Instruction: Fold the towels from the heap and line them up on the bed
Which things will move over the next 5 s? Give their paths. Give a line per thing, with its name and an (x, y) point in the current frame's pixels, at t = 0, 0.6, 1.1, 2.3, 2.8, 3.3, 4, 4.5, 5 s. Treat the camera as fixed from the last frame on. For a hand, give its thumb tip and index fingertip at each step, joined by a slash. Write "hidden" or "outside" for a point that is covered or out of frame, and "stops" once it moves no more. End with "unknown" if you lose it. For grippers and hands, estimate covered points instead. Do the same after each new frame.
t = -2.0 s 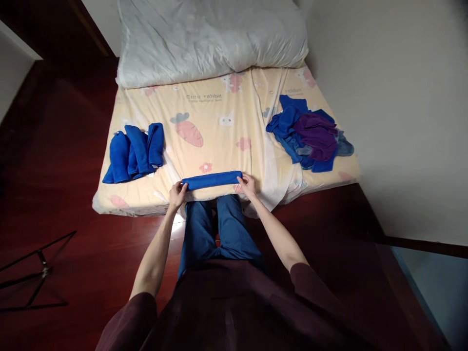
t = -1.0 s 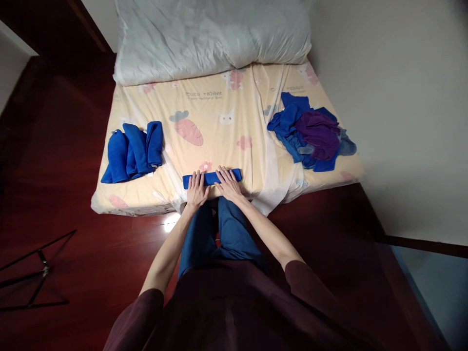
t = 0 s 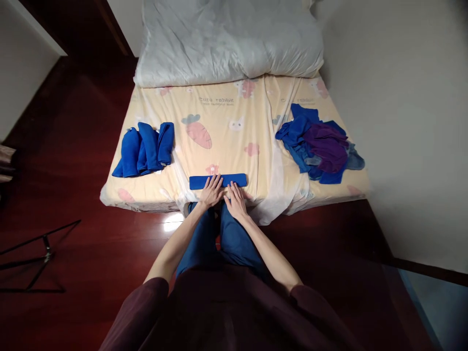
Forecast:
folded blue towel: (219, 181) (219, 182) (218, 176) (172, 146) (174, 146) (178, 145) (172, 139) stops
left hand: (223, 191)/(224, 178) (207, 181)/(209, 176) (206, 183)/(212, 175) unknown
right hand: (226, 197)/(226, 186) (235, 178)/(235, 184) (228, 163)/(230, 164) (158, 140)/(160, 131) (157, 140)/(160, 132) (155, 139)/(157, 121) (237, 201)/(238, 197) (236, 223)/(238, 215) (276, 200)/(276, 194)

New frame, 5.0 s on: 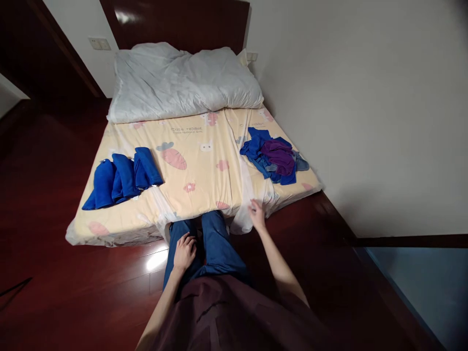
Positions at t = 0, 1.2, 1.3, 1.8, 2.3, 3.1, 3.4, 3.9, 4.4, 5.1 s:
purple towel: (279, 156) (278, 153) (278, 153) (273, 154) (252, 173) (187, 241) (182, 249) (152, 274) (168, 254) (179, 254)
left hand: (194, 244)/(198, 243) (195, 243)/(199, 241) (196, 243)/(199, 240) (197, 241)/(200, 239) (202, 223)/(200, 213) (140, 279)/(142, 272) (134, 290)/(130, 288) (71, 313)/(65, 333) (107, 286)/(97, 310) (150, 292)/(144, 270)
right hand: (249, 206)/(248, 200) (279, 171)/(277, 169) (279, 170)/(278, 167) (265, 174)/(262, 171) (221, 203)/(214, 199) (180, 259)/(177, 263) (162, 288)/(164, 269) (203, 268)/(217, 268) (157, 293)/(162, 271) (170, 285)/(179, 276)

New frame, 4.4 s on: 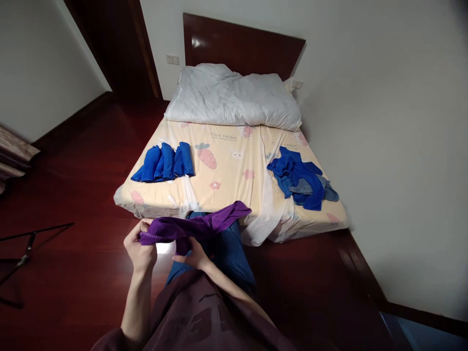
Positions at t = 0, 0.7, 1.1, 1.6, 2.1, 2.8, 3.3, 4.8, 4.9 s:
purple towel: (195, 227) (209, 224) (211, 224) (196, 235) (158, 247) (230, 198) (223, 210) (235, 197) (236, 186)
left hand: (157, 227)/(147, 241) (178, 248)/(178, 230) (189, 247)/(190, 244) (131, 268)/(112, 274) (98, 236)/(60, 257) (135, 167)/(126, 168) (132, 159)/(132, 156) unknown
right hand: (174, 259)/(180, 243) (198, 245)/(204, 243) (187, 250)/(187, 248) (228, 236)/(219, 233) (250, 221)/(247, 221) (330, 191)/(323, 184) (336, 185)/(331, 180) (278, 176)/(276, 176) (279, 175)/(277, 175)

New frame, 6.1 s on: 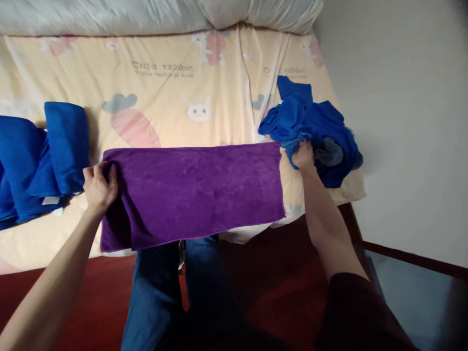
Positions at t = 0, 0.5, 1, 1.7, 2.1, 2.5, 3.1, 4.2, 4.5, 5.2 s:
purple towel: (199, 193) (194, 194) (193, 193) (197, 181) stops
left hand: (116, 172)/(106, 161) (106, 154)/(102, 147) (95, 158)/(94, 152) (98, 143)/(98, 138) (138, 156)/(125, 140) (131, 148)/(114, 138) (149, 198)/(140, 182) (107, 208)/(97, 188) (109, 205)/(97, 187) (135, 197)/(124, 181)
right hand: (294, 148)/(293, 143) (279, 135)/(279, 132) (270, 150)/(273, 147) (278, 132)/(279, 132) (256, 144)/(262, 134) (261, 140)/(269, 132) (237, 188)/(243, 174) (273, 192)/(281, 180) stops

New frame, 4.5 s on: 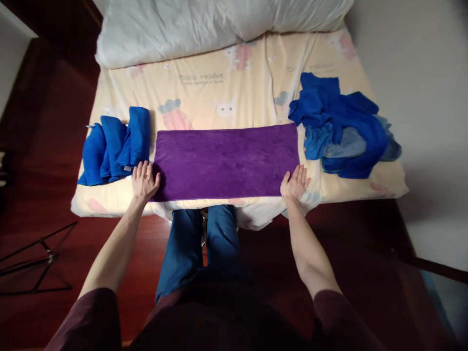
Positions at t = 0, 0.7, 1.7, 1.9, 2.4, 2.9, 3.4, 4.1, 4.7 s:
left hand: (161, 173)/(154, 160) (176, 171)/(170, 159) (176, 180)/(171, 166) (170, 186)/(165, 172) (180, 209)/(173, 196) (192, 246)/(189, 228) (192, 243)/(190, 226) stops
right hand: (290, 174)/(299, 165) (289, 172)/(299, 163) (296, 183)/(296, 169) (304, 186)/(303, 172) (282, 191)/(290, 178) (217, 247)/(224, 228) (224, 225)/(225, 216) (223, 200)/(226, 196) (227, 191)/(221, 189)

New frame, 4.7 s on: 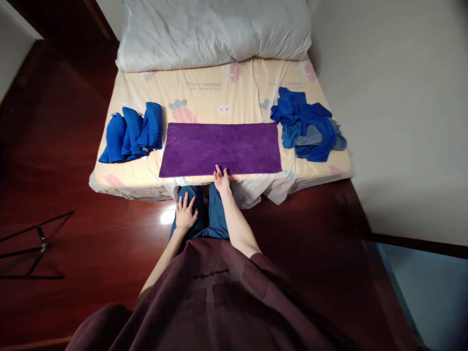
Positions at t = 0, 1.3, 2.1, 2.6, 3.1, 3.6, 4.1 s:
purple towel: (222, 149) (222, 149) (222, 150) (221, 153) (222, 152) (224, 141) (237, 101)
left hand: (196, 208)/(194, 197) (219, 126)/(218, 127) (225, 127)/(223, 127) (223, 123)/(221, 128) (222, 124)/(219, 128) (222, 100)/(220, 108) (173, 1)/(166, 28)
right hand: (225, 169)/(221, 167) (229, 172)/(223, 179) (225, 173)/(218, 172) unknown

